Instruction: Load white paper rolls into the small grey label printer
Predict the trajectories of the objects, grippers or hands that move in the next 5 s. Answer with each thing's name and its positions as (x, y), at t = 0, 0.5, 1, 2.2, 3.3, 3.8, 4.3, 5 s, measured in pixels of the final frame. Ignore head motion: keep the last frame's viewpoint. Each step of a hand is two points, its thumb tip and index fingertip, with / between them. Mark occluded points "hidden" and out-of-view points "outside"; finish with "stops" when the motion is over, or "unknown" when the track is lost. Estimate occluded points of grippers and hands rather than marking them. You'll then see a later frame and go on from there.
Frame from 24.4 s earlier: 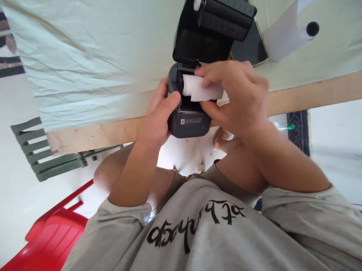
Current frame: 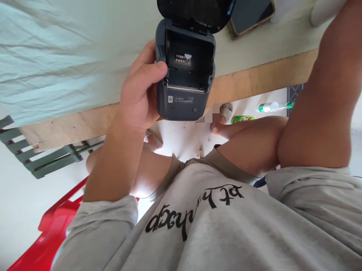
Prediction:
thick white paper roll: (325, 11) (270, 43) (240, 61) hidden (194, 47) (182, 74) (188, 82) (188, 103)
left hand: (163, 63)/(177, 44) (164, 62)/(179, 49) (166, 58)/(178, 46) (167, 58)/(180, 48) (168, 56)/(187, 46) (180, 82)/(179, 45) (180, 95)/(171, 40) (181, 91)/(177, 47)

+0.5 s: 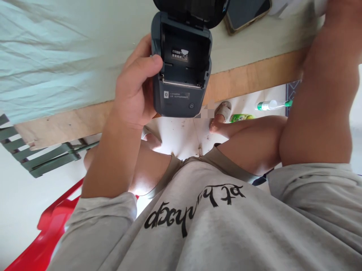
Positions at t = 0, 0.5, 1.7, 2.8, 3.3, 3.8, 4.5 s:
thick white paper roll: (266, 36) (237, 55) hidden (190, 41) (178, 69) (184, 77) (184, 99)
left hand: (159, 56)/(174, 43) (160, 52)/(173, 39) (161, 52)/(175, 41) (163, 50)/(182, 39) (175, 77)/(174, 39) (176, 91)/(167, 34) (177, 86)/(173, 41)

